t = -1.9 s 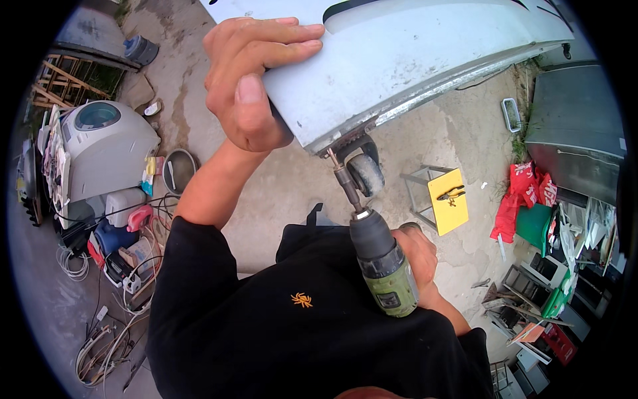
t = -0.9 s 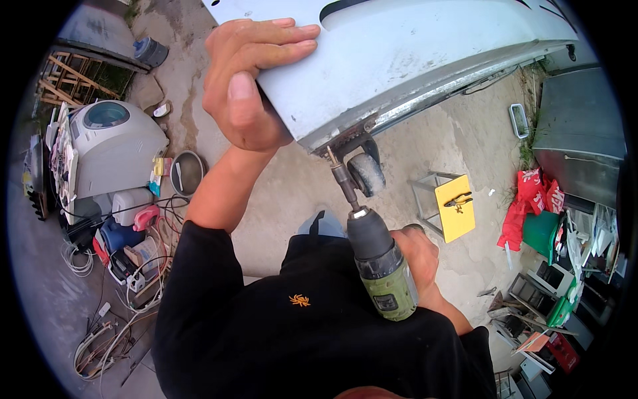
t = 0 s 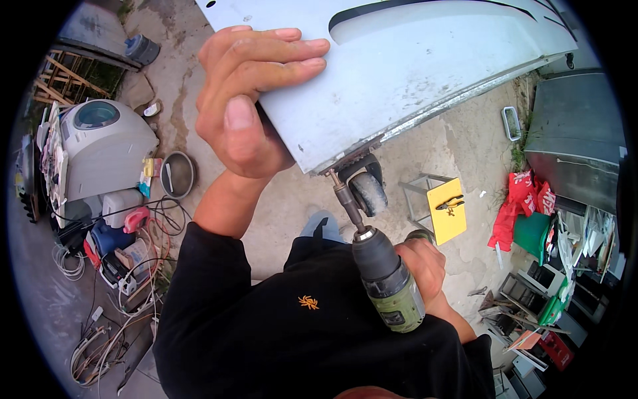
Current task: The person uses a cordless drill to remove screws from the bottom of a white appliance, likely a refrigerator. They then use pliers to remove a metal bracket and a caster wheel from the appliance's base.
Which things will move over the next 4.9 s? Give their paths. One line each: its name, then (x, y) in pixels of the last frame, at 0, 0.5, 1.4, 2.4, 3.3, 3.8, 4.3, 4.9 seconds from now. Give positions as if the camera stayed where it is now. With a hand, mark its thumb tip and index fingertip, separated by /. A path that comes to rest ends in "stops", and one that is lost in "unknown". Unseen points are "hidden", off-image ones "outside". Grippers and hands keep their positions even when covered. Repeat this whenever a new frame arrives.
green cordless drill: (387, 279) (387, 278) (394, 271) (399, 252) (411, 258) (429, 237) (457, 252) (446, 232)
left hand: (249, 101)/(311, 64) (256, 98)/(315, 67) (262, 100)/(314, 70) (263, 94)/(315, 72) (376, 183)/(394, 174) (334, 185)/(347, 177) (301, 245)/(298, 242) (433, 265)/(432, 252)
right hand: (383, 266)/(391, 248) (383, 266)/(393, 250) (386, 262)/(395, 244) (393, 259)/(399, 234) (408, 284)/(416, 270) (436, 264)/(444, 252) (457, 269)/(459, 263) (451, 253)/(456, 243)

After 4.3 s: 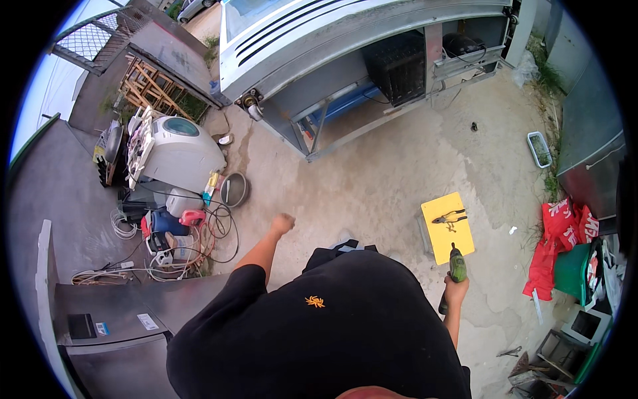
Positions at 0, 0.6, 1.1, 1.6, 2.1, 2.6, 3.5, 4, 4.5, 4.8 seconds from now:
green cordless drill: (457, 268) (417, 209) (380, 205) (349, 192) (339, 186) (359, 197) (390, 250) (450, 239) (435, 244) (435, 244)
left hand: (292, 224)/(292, 224) (396, 247)/(398, 236) (367, 247)/(370, 241) (353, 235)/(358, 235) (347, 229)/(351, 231) (345, 234)/(347, 234) (361, 269)/(362, 267) (344, 244)/(344, 242) (339, 252)/(339, 251) (336, 260)/(337, 260)
right hand: (447, 278)/(450, 273) (406, 225)/(417, 220) (375, 231)/(383, 225) (360, 229)/(367, 214) (352, 223)/(358, 210) (354, 224)/(365, 213) (375, 261)/(388, 254) (438, 253)/(454, 250) (462, 213)/(474, 226) (460, 199)/(462, 204)

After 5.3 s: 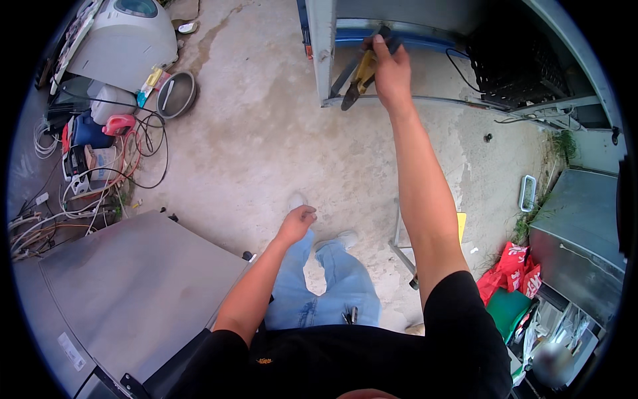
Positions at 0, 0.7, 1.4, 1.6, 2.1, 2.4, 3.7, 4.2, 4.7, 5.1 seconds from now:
yellow and black pliers: (364, 72) (349, 79) (345, 89) (341, 90) (330, 95) (377, 84) (403, 235) (366, 181) (379, 147) (384, 127)
left hand: (312, 216)/(313, 211) (302, 218)/(304, 214) (334, 109)/(319, 95) (333, 111)/(322, 90) (331, 111)/(322, 91) (330, 108)/(321, 91) (301, 200)/(301, 194) (321, 97)/(308, 71) (330, 96)/(318, 66) (331, 95)/(321, 62)
right hand: (377, 40)/(369, 42) (357, 32)/(355, 27) (362, 50)/(359, 47) (368, 56)/(363, 54) (375, 77)/(364, 80) (419, 59)/(409, 42) (411, 231)/(412, 224) (374, 180)/(376, 171) (408, 154)/(410, 130) (401, 156)/(412, 121)

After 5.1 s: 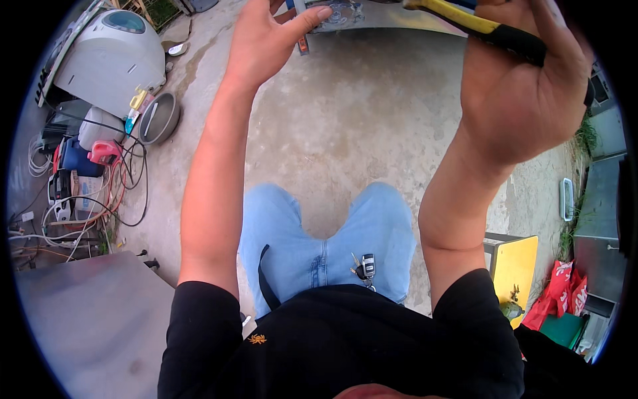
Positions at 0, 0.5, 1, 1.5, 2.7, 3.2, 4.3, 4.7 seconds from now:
yellow and black pliers: (464, 15) outside outside outside (276, 3) hidden (392, 301) (404, 335)

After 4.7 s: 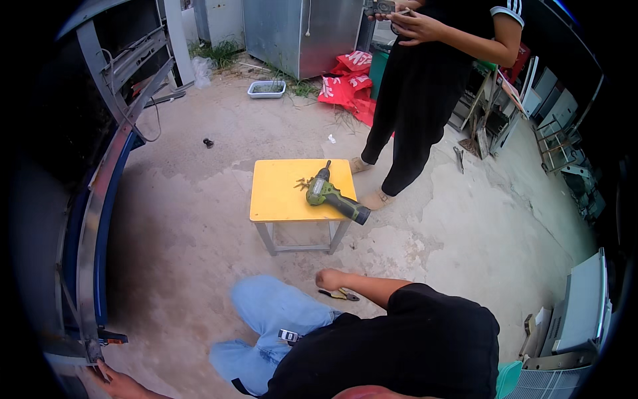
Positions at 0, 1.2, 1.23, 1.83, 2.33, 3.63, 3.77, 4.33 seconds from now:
grey caster wheel with dark plate: hidden (419, 89) (413, 89) (172, 314) (166, 330) (107, 339) stops
left hand: (93, 361)/(86, 365) (98, 358)/(87, 360) (98, 359)/(87, 362) (140, 349)/(130, 344) (174, 335)/(158, 338) (119, 337)/(103, 346) stops
right hand: (318, 286)/(320, 286) (416, 92)/(420, 91) (410, 92)/(414, 91) (189, 302)/(172, 306) (177, 321)/(169, 316) (101, 325)/(99, 315) stops

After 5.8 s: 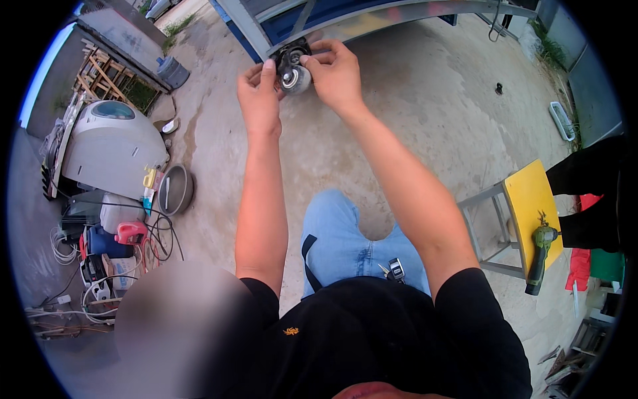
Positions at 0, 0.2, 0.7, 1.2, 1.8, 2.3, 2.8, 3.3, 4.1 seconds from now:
grey caster wheel with dark plate: (292, 68) (269, 77) (270, 67) (264, 67) (265, 66) stops
left hand: (272, 61)/(271, 60) (260, 63)/(281, 60) (262, 56)/(280, 53) (256, 58)/(276, 54) unknown
right hand: (303, 58)/(313, 49) (288, 62)/(298, 51) (497, 155)/(498, 147) (542, 216)/(544, 214) (562, 233)/(559, 239) (558, 232)/(556, 240) (559, 232)/(555, 239) (558, 233)/(554, 236) (558, 228)/(556, 238)

